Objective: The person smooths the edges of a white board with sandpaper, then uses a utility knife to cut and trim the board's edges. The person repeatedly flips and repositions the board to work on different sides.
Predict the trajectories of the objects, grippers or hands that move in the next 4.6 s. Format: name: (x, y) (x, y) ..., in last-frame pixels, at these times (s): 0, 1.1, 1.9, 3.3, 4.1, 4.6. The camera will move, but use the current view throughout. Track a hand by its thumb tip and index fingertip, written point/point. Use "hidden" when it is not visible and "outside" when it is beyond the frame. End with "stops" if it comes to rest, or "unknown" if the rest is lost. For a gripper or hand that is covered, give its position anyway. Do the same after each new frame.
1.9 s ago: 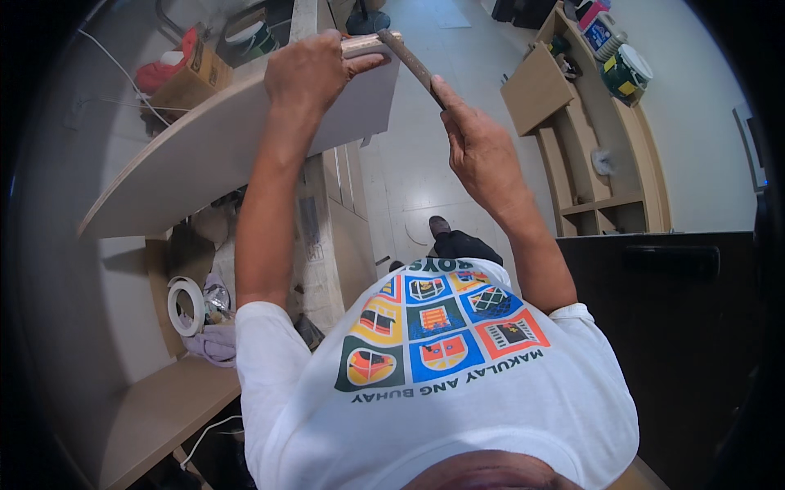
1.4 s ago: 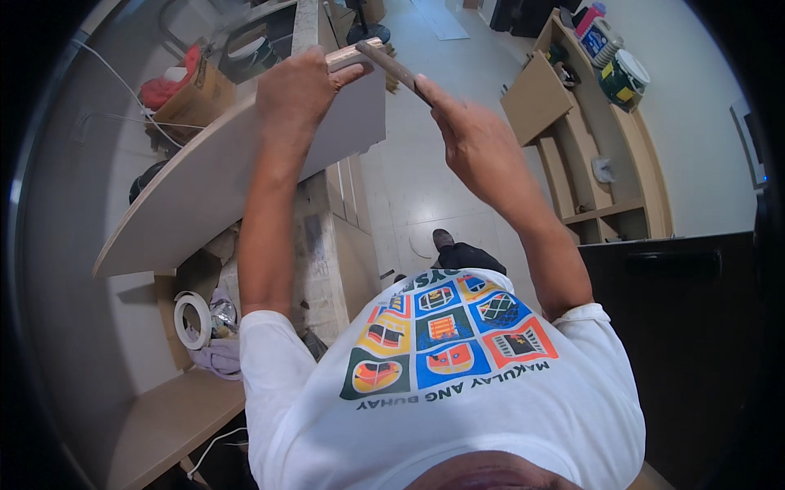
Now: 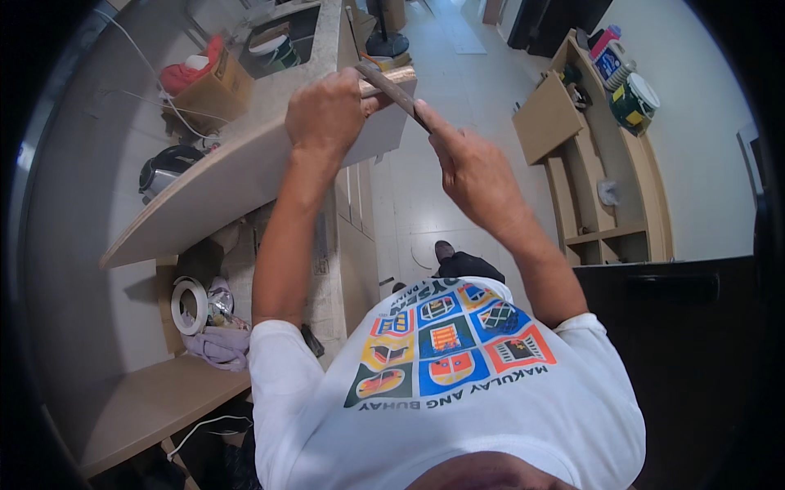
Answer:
white board: (245, 178) (252, 181) (301, 266) (302, 279) (319, 272) (316, 272)
metal file with black and yellow handle: (408, 104) (464, 58) (401, 190) (299, 188) (248, 216) (250, 211)
left hand: (391, 98)/(346, 92) (403, 112)/(353, 109) (404, 298)/(400, 286) (419, 298)/(400, 303) (441, 292)/(437, 300) (445, 292)/(446, 301)
right hand: (438, 147)/(422, 106) (472, 85)/(467, 59) (387, 201)/(391, 206) (305, 185)/(306, 179) (261, 235)/(263, 214) (251, 216)/(259, 203)

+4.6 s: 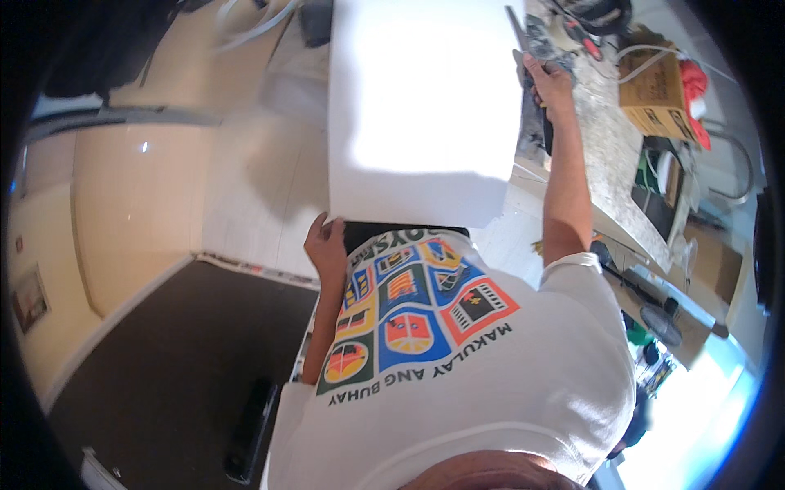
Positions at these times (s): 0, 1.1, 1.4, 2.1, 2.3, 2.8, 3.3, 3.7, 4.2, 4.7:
metal file with black and yellow handle: (527, 59) (571, 113) (573, 125) (576, 129) (584, 115) hidden hidden hidden (517, 139) (517, 139)
small folded sandpaper: (570, 78) (570, 78) (570, 78) (570, 78) (570, 78) (580, 114) (358, 168) (356, 158) (350, 196) (354, 171)
left hand: (339, 220)/(329, 215) (344, 213)/(337, 203) (344, 223)/(336, 209) (354, 222)/(345, 207) (348, 223)/(337, 209) (362, 214)/(356, 208) (383, 183)/(383, 176) (388, 182)/(386, 173) (381, 187)/(379, 178) (381, 183)/(384, 180)
right hand: (523, 58)/(529, 71) (574, 142)/(576, 138) (589, 140)/(597, 141) (581, 152)/(588, 146) (594, 138)/(602, 131) (586, 117)/(585, 104) (369, 167)/(346, 166) (370, 156)/(346, 160) (370, 202)/(351, 206) (365, 173)/(354, 172)

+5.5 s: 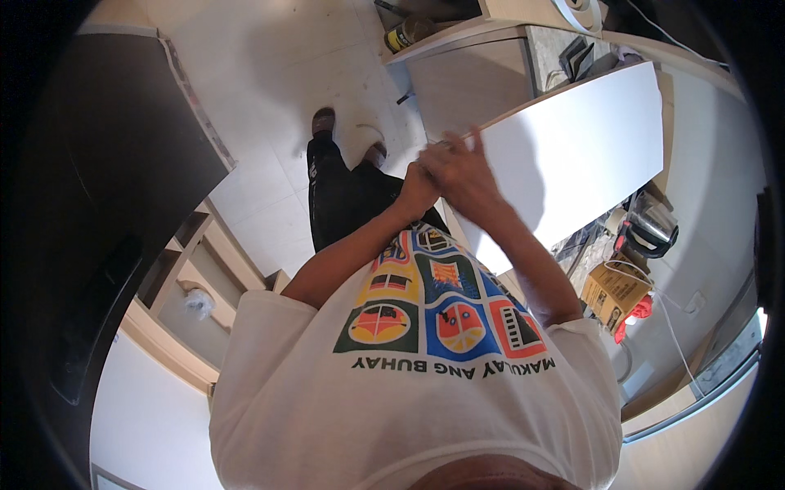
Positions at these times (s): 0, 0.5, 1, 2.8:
white board: (564, 159) (565, 159) (565, 163) (546, 149)
left hand: (456, 174)/(451, 160) (456, 170)/(452, 162) (448, 170)/(445, 152) (435, 173)/(433, 173)
right hand: (439, 173)/(424, 158) (458, 155)/(448, 139) (444, 164)/(432, 145) (596, 254)/(598, 263)

